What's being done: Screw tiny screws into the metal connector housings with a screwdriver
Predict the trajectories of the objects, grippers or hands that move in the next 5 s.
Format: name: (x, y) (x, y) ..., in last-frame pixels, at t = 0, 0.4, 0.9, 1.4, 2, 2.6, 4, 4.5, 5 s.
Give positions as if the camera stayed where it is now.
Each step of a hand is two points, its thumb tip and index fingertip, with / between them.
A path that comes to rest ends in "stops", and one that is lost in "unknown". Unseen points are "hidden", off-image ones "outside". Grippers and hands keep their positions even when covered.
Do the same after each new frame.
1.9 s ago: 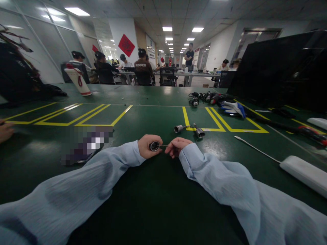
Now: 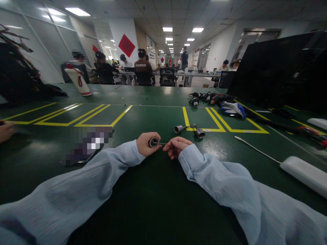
round metal connector housing: (153, 142) (156, 146) (155, 146) (155, 149) (156, 149) (156, 149) (153, 144) (155, 146) (157, 148)
left hand: (162, 147)/(158, 145) (163, 149)/(160, 148) (163, 150)/(160, 149) (164, 153)/(161, 152) (164, 154)/(161, 152) (164, 153)/(160, 150) (163, 148)/(158, 147) (164, 150)/(160, 148) (164, 153)/(161, 150)
right hand: (171, 142)/(170, 146) (171, 144)/(171, 148) (171, 144)/(171, 148) (174, 143)/(173, 148) (172, 145)/(173, 149) (173, 146)/(173, 150) (171, 141)/(171, 146) (172, 143)/(171, 148) (171, 147)/(169, 153)

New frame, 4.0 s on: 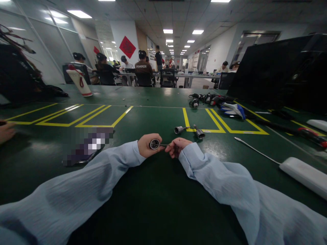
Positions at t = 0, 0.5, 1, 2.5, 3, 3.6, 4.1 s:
round metal connector housing: (154, 144) (156, 146) (158, 148) (158, 149) (156, 146) (155, 145) (157, 153)
purple-handled screwdriver: (173, 146) (175, 147) (176, 150) (176, 149) (175, 146) (178, 143) (181, 141)
left hand: (164, 148)/(159, 147) (165, 150)/(161, 148) (165, 153)/(162, 150) (166, 154)/(162, 151) (166, 152)/(160, 148) (162, 147)/(160, 149) (165, 154)/(163, 156)
right hand: (172, 141)/(172, 146) (173, 143)/(172, 148) (172, 147)/(170, 153) (175, 145)/(174, 150) (175, 142)/(174, 146) (177, 138)/(179, 144) (183, 132)/(184, 139)

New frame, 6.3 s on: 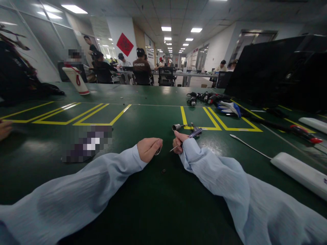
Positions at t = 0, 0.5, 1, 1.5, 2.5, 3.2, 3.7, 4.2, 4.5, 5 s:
purple-handled screwdriver: (185, 140) (182, 143) (186, 157) (183, 161) (182, 163) (178, 165) (175, 168) (176, 171) (176, 170) (184, 168)
left hand: (162, 142)/(161, 152) (167, 168)/(163, 164) (157, 163)/(163, 154) (158, 160)/(161, 148) (158, 159)/(161, 145) (158, 157)/(161, 148) stops
right hand: (176, 130)/(180, 144) (170, 133)/(169, 146) (169, 147)/(171, 164) (164, 154)/(168, 171) (166, 158)/(161, 158) (163, 161)/(161, 162) (163, 163)/(158, 165) (167, 164)/(164, 165) (167, 164)/(164, 164) (172, 165)/(169, 163)

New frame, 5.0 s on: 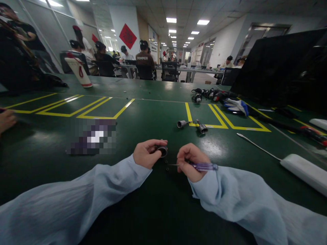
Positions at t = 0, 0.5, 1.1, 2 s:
purple-handled screwdriver: (193, 166) (190, 164) (188, 158) (183, 168)
right hand: (180, 162)/(178, 160) (182, 163)/(178, 161) (177, 154)/(179, 152) (176, 160)/(171, 162)

